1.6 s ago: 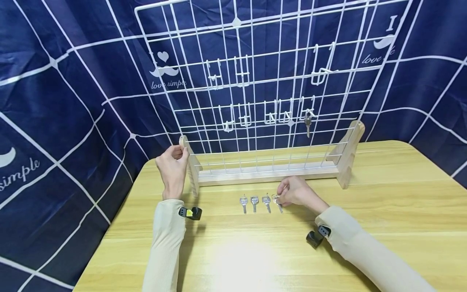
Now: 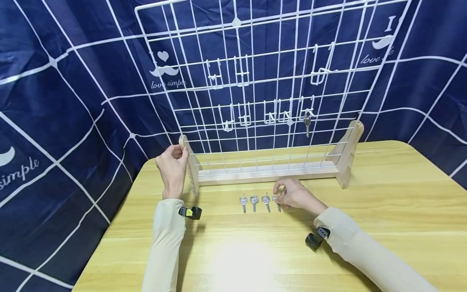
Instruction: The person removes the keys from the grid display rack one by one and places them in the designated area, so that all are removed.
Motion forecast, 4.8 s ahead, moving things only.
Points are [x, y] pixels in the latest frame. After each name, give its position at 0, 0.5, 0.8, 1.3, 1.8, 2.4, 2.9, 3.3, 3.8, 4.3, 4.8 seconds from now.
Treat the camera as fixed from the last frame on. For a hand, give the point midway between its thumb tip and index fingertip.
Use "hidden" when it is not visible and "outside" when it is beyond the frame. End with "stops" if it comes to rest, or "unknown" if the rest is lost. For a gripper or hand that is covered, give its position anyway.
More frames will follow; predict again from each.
silver key: [307, 124] [307, 124] [307, 124] [307, 124] [307, 123] [310, 122] [317, 124] [322, 126] [310, 155] [295, 187] [289, 198]
right hand: [282, 201] [282, 201] [287, 193] [314, 149] [318, 127] [319, 121] [327, 123] [333, 124] [323, 154] [305, 188] [298, 196]

